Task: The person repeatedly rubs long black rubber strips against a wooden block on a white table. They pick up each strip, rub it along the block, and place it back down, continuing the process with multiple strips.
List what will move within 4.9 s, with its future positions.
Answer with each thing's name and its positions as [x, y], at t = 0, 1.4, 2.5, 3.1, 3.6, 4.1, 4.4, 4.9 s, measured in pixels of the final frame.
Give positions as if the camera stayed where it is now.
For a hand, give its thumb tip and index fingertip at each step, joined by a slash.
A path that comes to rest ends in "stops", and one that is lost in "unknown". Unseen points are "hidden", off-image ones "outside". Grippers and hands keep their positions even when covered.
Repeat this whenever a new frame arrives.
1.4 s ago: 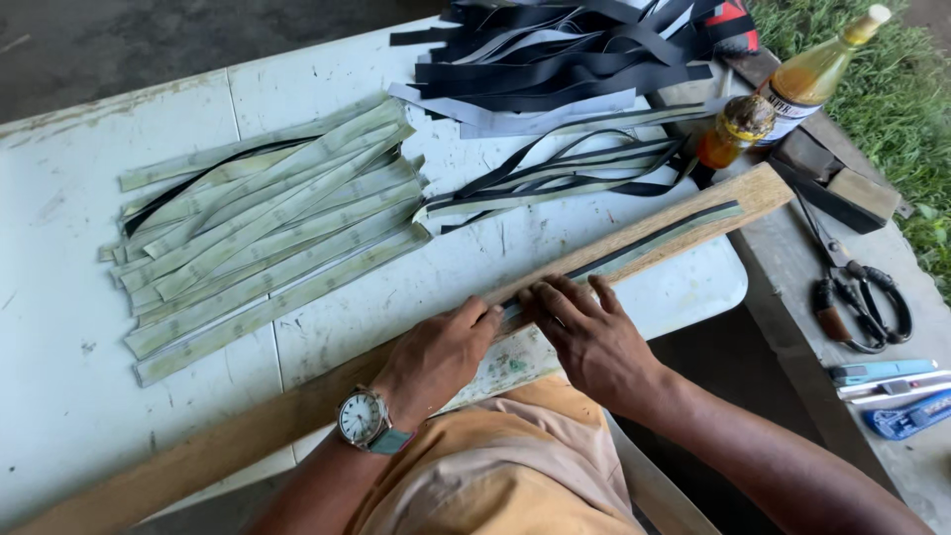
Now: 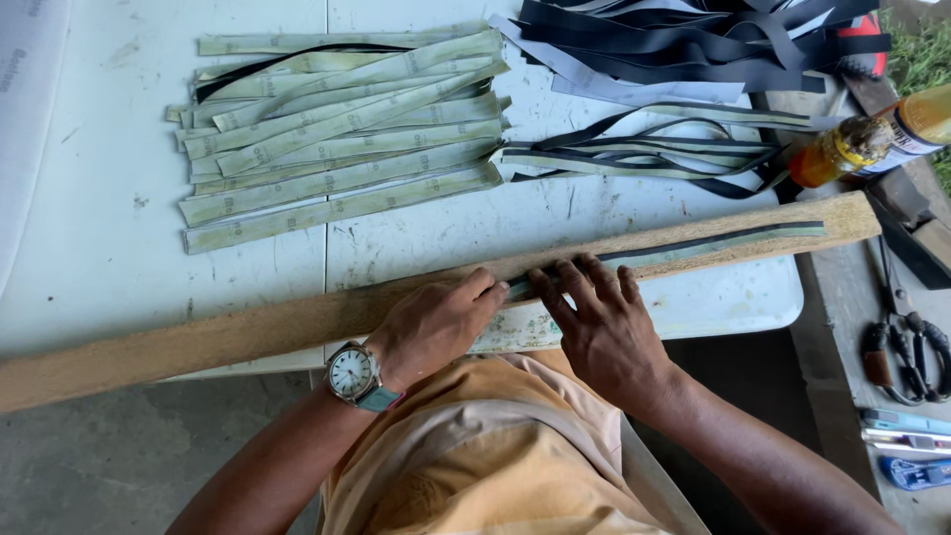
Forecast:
pale green strip with folded black edge: [632, 259] [637, 260] [666, 269] [672, 271] [661, 273] [668, 194] [684, 187] [678, 168]
left hand: [486, 306]/[501, 285] [492, 323]/[497, 287] [494, 304]/[486, 286] [513, 307]/[517, 296] [506, 313]/[511, 293] [477, 212]/[486, 195] [548, 181]/[548, 153] [464, 318]/[461, 308]
right hand: [564, 323]/[536, 268] [616, 313]/[589, 255] [820, 244]/[814, 219] [805, 243]/[804, 225] [807, 245]/[797, 230] [859, 176]/[851, 177] [859, 114]/[834, 85] [588, 192]/[581, 190]

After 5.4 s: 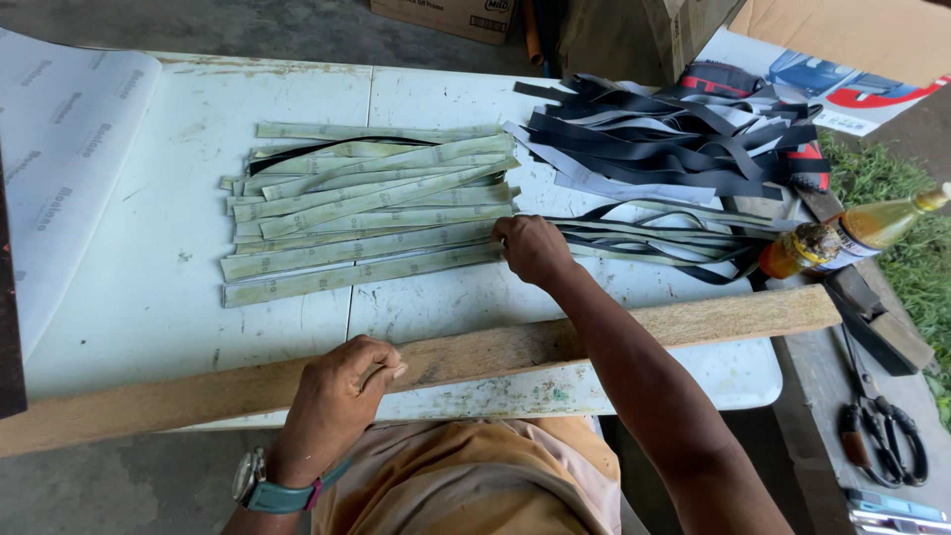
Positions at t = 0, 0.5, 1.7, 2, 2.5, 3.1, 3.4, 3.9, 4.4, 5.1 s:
pale green strip with black underside: [364, 273] [345, 277] [623, 320] [621, 312] [633, 296] [629, 302] [619, 309] [598, 318] stops
left hand: [400, 370]/[392, 360] [456, 289]/[438, 227] [619, 339]/[617, 323] [668, 329]/[677, 310] [656, 331]/[679, 319] [653, 329]/[664, 323] [654, 334]/[653, 331] [643, 343]/[641, 336] [624, 342]/[628, 334] [594, 351]/[602, 340]
right hand: [503, 248]/[498, 237] [473, 253]/[467, 231] [699, 334]/[699, 322] [713, 325]/[708, 307] [718, 341]/[721, 294] [709, 353]/[708, 301] [711, 362]/[698, 314] [694, 374]/[681, 322] [677, 375]/[657, 323] [658, 379]/[633, 330]

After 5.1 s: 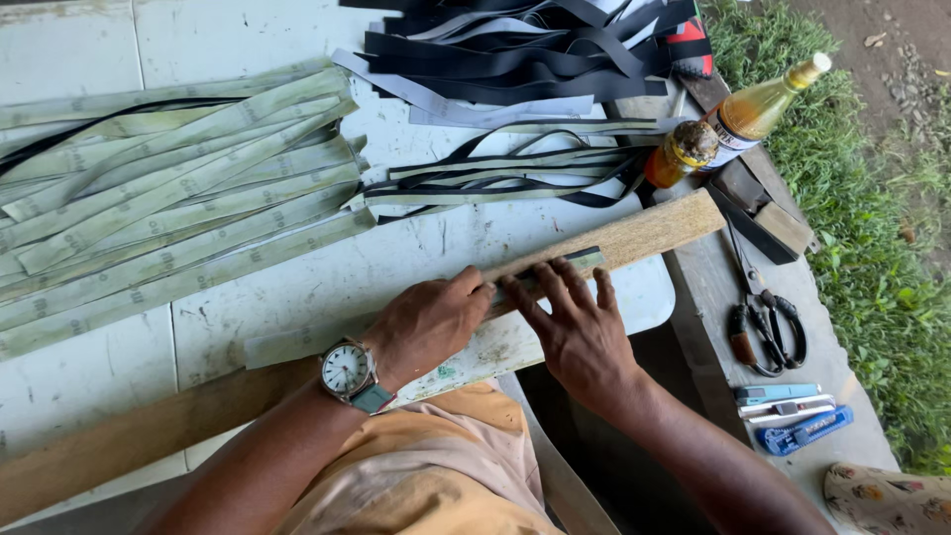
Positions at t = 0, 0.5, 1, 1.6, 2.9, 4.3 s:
pale green strip with black underside: [416, 308] [425, 311] [442, 313] [449, 308] [438, 325] [457, 329]
left hand: [470, 313]/[479, 297] [446, 324]/[452, 312] [437, 328]/[450, 311] [418, 333]/[435, 319] [385, 350]/[403, 327] [333, 370]/[371, 346]
right hand: [547, 325]/[513, 278] [529, 332]/[491, 283] [526, 340]/[480, 294] [591, 317]/[554, 266] [477, 356]/[434, 312] [563, 308]/[559, 292]

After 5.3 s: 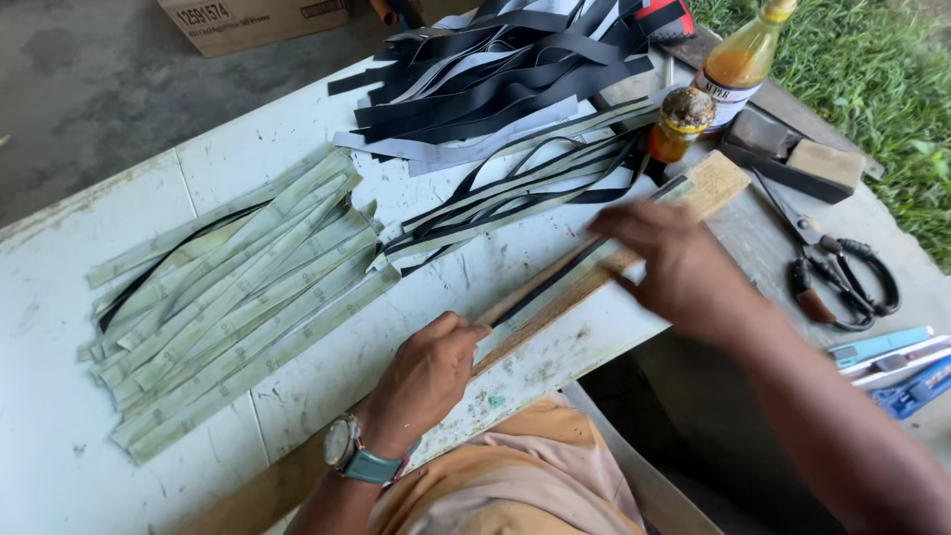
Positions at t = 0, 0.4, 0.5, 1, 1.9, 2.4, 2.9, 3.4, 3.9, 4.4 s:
left hand: [467, 350]/[484, 333] [464, 356]/[479, 337] [463, 353]/[477, 335] [453, 368]/[463, 348] [434, 387]/[442, 362] [422, 397]/[430, 373] [406, 404]/[413, 385] [396, 397]/[408, 381] [402, 418]/[415, 389] [435, 380]/[420, 370]
right hand: [607, 273]/[590, 235] [552, 355]/[506, 313] [549, 353]/[505, 311] [535, 359]/[491, 319] [522, 369]/[470, 334] [508, 378]/[451, 348] [502, 373]/[431, 358] [503, 372]/[427, 364] [518, 367]/[446, 341] [552, 347]/[490, 308]

